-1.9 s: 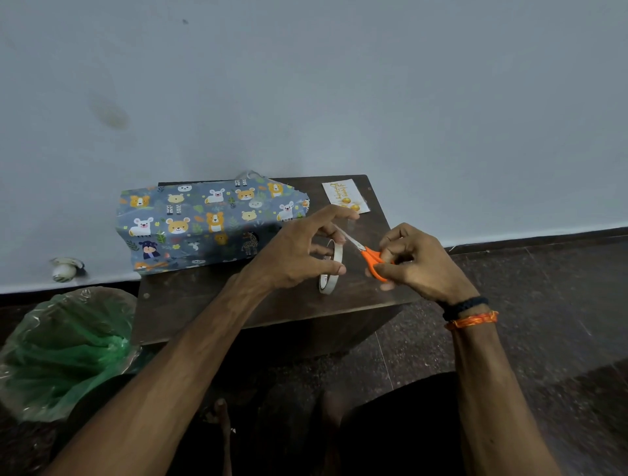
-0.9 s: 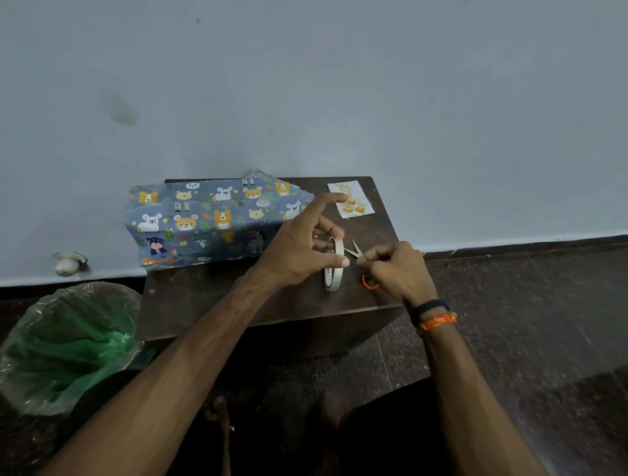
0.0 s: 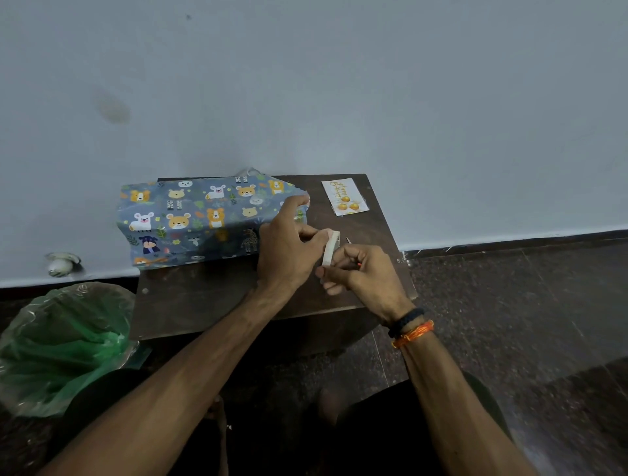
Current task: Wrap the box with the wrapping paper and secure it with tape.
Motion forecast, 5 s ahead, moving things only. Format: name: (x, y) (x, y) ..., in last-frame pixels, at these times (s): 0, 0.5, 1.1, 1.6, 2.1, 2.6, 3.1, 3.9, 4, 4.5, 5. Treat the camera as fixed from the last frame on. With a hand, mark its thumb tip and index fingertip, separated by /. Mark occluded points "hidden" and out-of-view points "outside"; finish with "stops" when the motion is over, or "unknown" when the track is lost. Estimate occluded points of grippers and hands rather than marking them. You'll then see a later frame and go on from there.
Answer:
roll of clear tape: (330, 255) (345, 239) (334, 246) (338, 257) (333, 260) stops
small piece of clear tape: hidden hidden hidden hidden (333, 222) (325, 217) (231, 194) (183, 193) (180, 194) (174, 196) hidden
left hand: (329, 228)/(310, 194) (302, 196)/(290, 187) (277, 195)/(309, 207) (298, 201)/(326, 217) (302, 202)/(333, 221) (290, 196)/(308, 226) (158, 186)/(154, 173) (176, 205)/(136, 180) (175, 205)/(136, 179) (168, 203)/(137, 177) (167, 202)/(135, 176)
right hand: (319, 272)/(327, 273) (337, 259)/(346, 262) (332, 269)/(341, 271) (349, 274)/(352, 274) (336, 232)/(335, 227) (333, 226)/(330, 225) (235, 191)/(234, 189) (188, 185)/(182, 191) (185, 184)/(179, 191) (176, 185)/(171, 194) (167, 204)/(173, 198)

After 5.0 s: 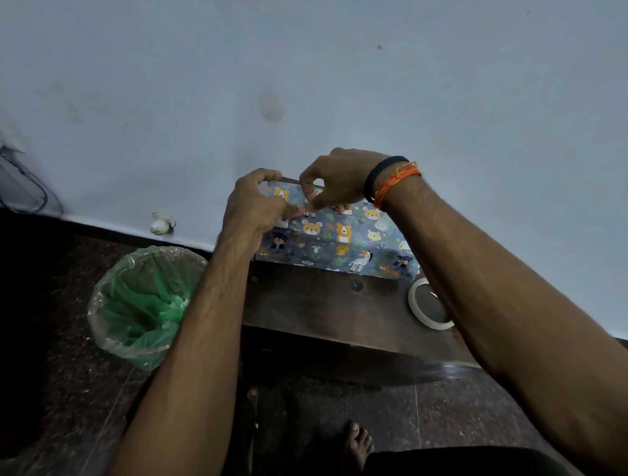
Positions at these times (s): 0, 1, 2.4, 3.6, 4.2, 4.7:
roll of clear tape: (433, 303) (433, 303) (438, 303) (447, 282) (439, 289) (434, 298)
left hand: (304, 205)/(280, 173) (305, 194)/(262, 152) (451, 336)/(437, 316) (451, 262)/(447, 258) (449, 255)/(446, 260) (461, 253)/(460, 254)
right hand: (307, 207)/(314, 204) (363, 168)/(371, 177) (488, 320)/(484, 325) (448, 308)/(448, 301) (442, 302)/(442, 304) (440, 289)/(439, 302)

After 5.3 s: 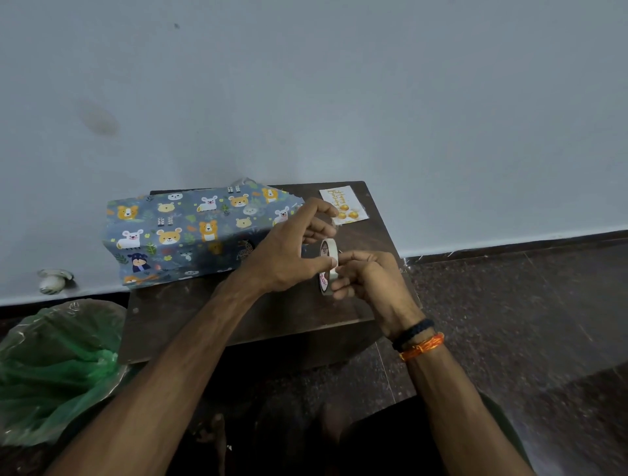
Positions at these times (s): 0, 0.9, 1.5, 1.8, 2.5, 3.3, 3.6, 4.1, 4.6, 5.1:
orange-handled scissors: hidden (361, 270) (364, 275) (363, 274) (365, 258) (366, 255) (366, 261) (367, 273) stops
small piece of clear tape: hidden hidden hidden hidden hidden (341, 223) (340, 219) (330, 215) (320, 211) (310, 207)
left hand: (336, 261)/(335, 218) (339, 257)/(335, 216) (341, 256)/(339, 213) (338, 257)/(338, 214) (342, 256)/(343, 212) (346, 261)/(348, 216) (346, 260)/(345, 212) (341, 248)/(335, 203) (339, 243)/(331, 203) (330, 235)/(308, 205)
right hand: (342, 272)/(328, 270) (370, 283)/(382, 272) (366, 286)/(391, 282) (358, 283)/(380, 285) (360, 277)/(381, 280) (367, 274)/(379, 280) (362, 283)/(377, 287) (378, 278)/(383, 279) (321, 281)/(316, 276) (321, 268)/(322, 275)

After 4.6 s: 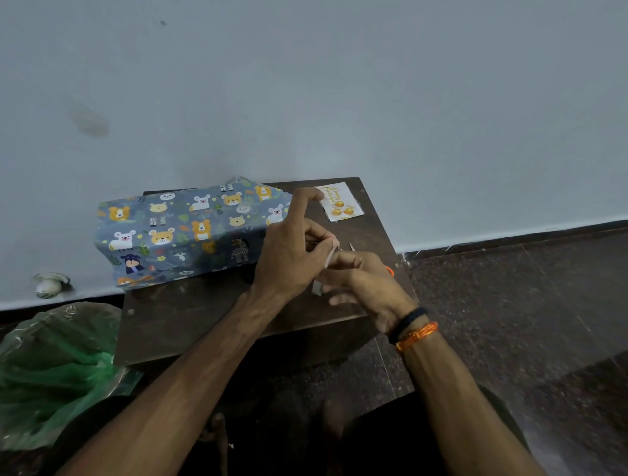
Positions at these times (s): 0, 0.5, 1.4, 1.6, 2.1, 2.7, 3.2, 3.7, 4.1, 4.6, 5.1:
roll of clear tape: (325, 268) (326, 256) (332, 253) (338, 255) (338, 264) stops
small piece of clear tape: (314, 207) (304, 203) (311, 211) (305, 208) (322, 219) (334, 221) (332, 219) (267, 200) (214, 204) (208, 210) (208, 212)
left hand: (334, 239)/(324, 198) (325, 231)/(301, 201) (327, 233)/(306, 205) (318, 236)/(301, 205) (318, 242)/(317, 217) (317, 244)/(325, 219) (314, 241)/(326, 216) (203, 206)/(211, 205) (169, 218)/(187, 206) (165, 214)/(178, 201) (168, 217)/(177, 202)
right hand: (316, 278)/(312, 273) (316, 265)/(318, 271) (345, 237)/(329, 264) (353, 238)/(336, 261) (358, 264)/(371, 257) (345, 228)/(342, 229) (337, 227)/(335, 226) (268, 190)/(274, 200) (217, 197)/(222, 200) (209, 201)/(215, 200) (205, 214)/(216, 200)

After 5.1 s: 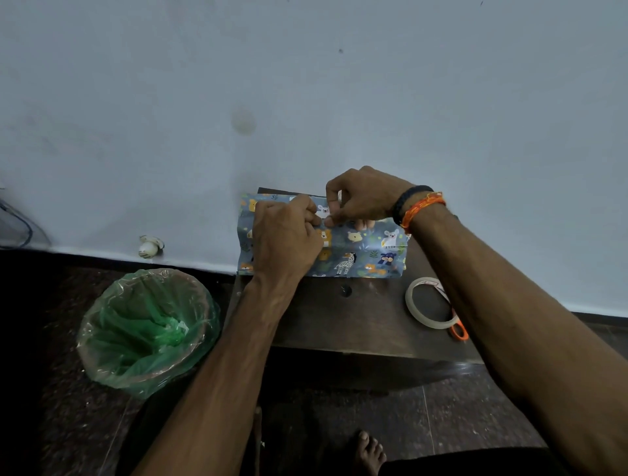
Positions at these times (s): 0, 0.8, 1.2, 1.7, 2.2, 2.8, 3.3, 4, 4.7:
box in blue animal-print wrapping paper: (323, 238) (323, 238) (326, 237) (333, 246) (335, 242) (340, 244) (341, 240) stops
left hand: (300, 219)/(308, 207) (310, 217)/(315, 212) (314, 232)/(320, 215) (307, 255)/(322, 201) (325, 234)/(313, 220) (328, 236)/(341, 224) (356, 245)/(354, 224) (351, 246)/(352, 219) (347, 237)/(346, 213)
right hand: (326, 222)/(338, 212) (330, 200)/(345, 204) (336, 256)/(339, 190) (353, 214)/(360, 219) (390, 260)/(380, 231) (380, 284)/(385, 252) (403, 268)/(408, 256) (399, 296)/(392, 292) (348, 312)/(362, 337)

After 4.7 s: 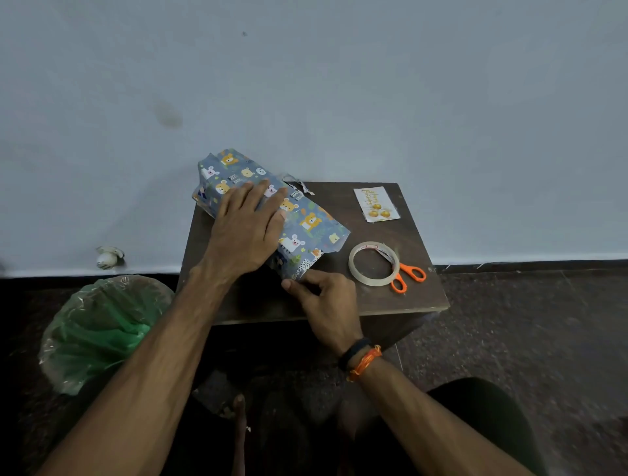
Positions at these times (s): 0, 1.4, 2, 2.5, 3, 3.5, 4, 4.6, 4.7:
box in blue animal-print wrapping paper: (270, 212) (270, 233) (270, 232) (267, 231) (270, 232) (262, 227) (254, 225) (240, 233) (239, 228)
left hand: (277, 212)/(278, 191) (225, 212)/(222, 213) (302, 240)/(291, 210) (318, 230)/(312, 205) (323, 256)/(321, 199) (306, 258)/(304, 188) (302, 251)/(296, 186) (286, 221)/(290, 199) (286, 214)/(295, 188)
right hand: (286, 281)/(300, 301) (323, 242)/(323, 234) (322, 240)/(322, 236) (316, 241)/(319, 246) (332, 244)/(336, 242) (349, 243)/(345, 239) (334, 258)/(334, 254) (334, 242)/(329, 232) (339, 231)/(333, 219)

